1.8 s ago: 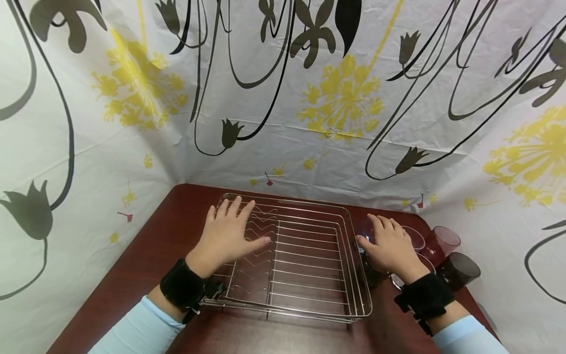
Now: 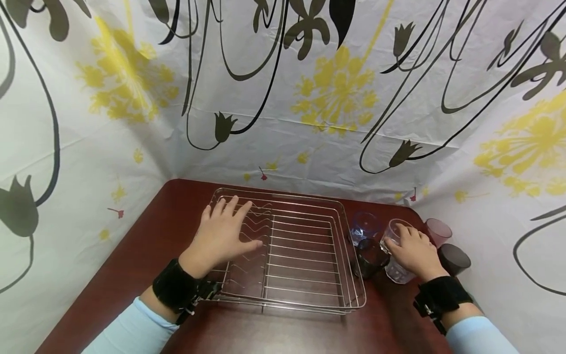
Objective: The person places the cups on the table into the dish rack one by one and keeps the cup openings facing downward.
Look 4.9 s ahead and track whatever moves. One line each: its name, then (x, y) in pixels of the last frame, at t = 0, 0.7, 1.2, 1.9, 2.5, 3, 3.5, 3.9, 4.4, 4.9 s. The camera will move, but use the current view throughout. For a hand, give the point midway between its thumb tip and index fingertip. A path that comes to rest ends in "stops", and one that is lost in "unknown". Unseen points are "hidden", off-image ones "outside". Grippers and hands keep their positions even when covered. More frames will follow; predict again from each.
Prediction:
clear plastic cup: (402, 270) (402, 270) (402, 270) (402, 270) (402, 270) (401, 269) (401, 269) (403, 270) (407, 267) (414, 265)
right hand: (395, 234) (399, 239) (399, 241) (401, 244) (403, 247) (404, 247) (404, 247) (406, 249) (408, 249) (412, 243)

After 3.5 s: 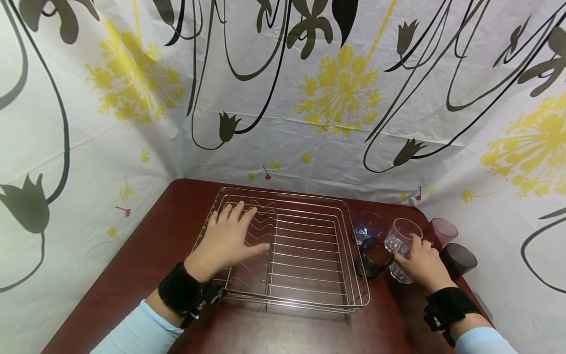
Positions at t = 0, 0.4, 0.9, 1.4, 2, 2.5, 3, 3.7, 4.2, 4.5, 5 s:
clear plastic cup: (404, 267) (405, 267) (409, 265) (416, 262) (417, 253) (415, 244) (407, 238) (397, 235) (388, 232) (385, 231) (378, 229)
right hand: (409, 247) (411, 248) (413, 248) (417, 242) (418, 234) (414, 226) (406, 221) (395, 216) (387, 213) (384, 212) (377, 211)

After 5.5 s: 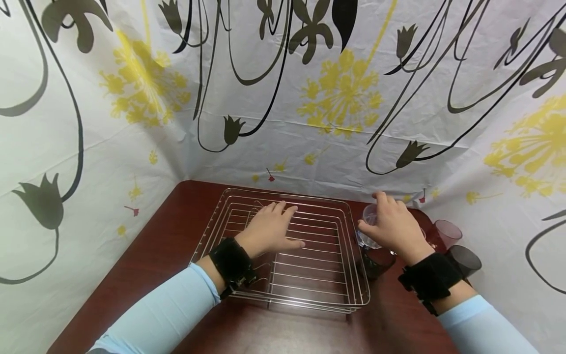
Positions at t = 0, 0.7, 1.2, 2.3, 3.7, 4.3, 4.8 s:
clear plastic cup: (372, 226) (362, 224) (352, 223) (335, 223) (327, 224) stops
right hand: (372, 209) (362, 205) (352, 202) (337, 203) (332, 209) (331, 216) (334, 223)

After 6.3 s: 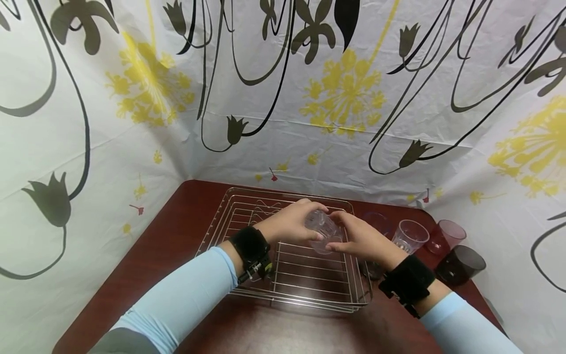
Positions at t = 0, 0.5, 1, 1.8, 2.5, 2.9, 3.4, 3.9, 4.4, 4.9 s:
clear plastic cup: (324, 230) (314, 229) (305, 223) (298, 220) stops
left hand: (329, 226) (325, 222) (318, 218) (311, 213) (310, 214) (310, 213) (315, 207) (312, 213) (310, 222) (306, 226)
right hand: (331, 233) (344, 225) (363, 214) (378, 216) (374, 218) (377, 217) (381, 217) (387, 219) (397, 220) (402, 224)

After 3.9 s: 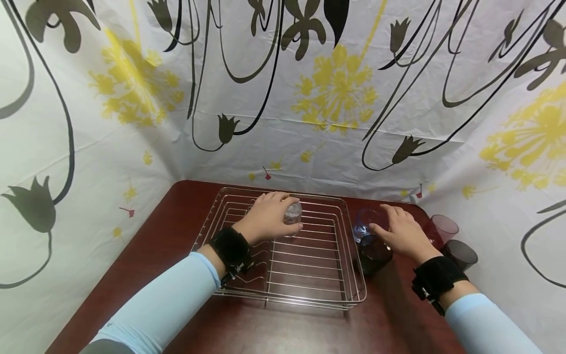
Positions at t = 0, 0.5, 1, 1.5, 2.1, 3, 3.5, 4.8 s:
clear plastic cup: (409, 233) (409, 233) (409, 233) (409, 233) (409, 233) (375, 225) (374, 226) (369, 226)
left hand: (305, 212) (302, 221) (299, 226) unknown
right hand: (380, 216) (390, 217) (395, 221) (396, 221) (397, 223) stops

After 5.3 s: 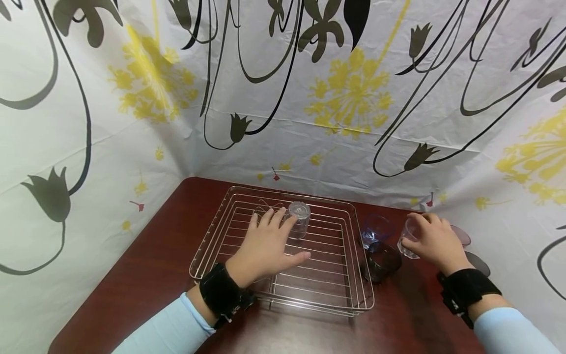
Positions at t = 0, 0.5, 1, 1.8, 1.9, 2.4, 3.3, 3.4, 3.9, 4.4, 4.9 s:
clear plastic cup: (411, 238) (408, 233) (395, 228) (371, 225) (368, 225) (357, 224) (335, 228) (332, 228) (328, 231) (326, 233) (326, 235)
left hand: (306, 235) (309, 232) (313, 230) (319, 231) (319, 232) unknown
right hand: (411, 229) (407, 224) (395, 217) (370, 213) (366, 213) (355, 212) (331, 219) (329, 220) (325, 223) (328, 225) (329, 227)

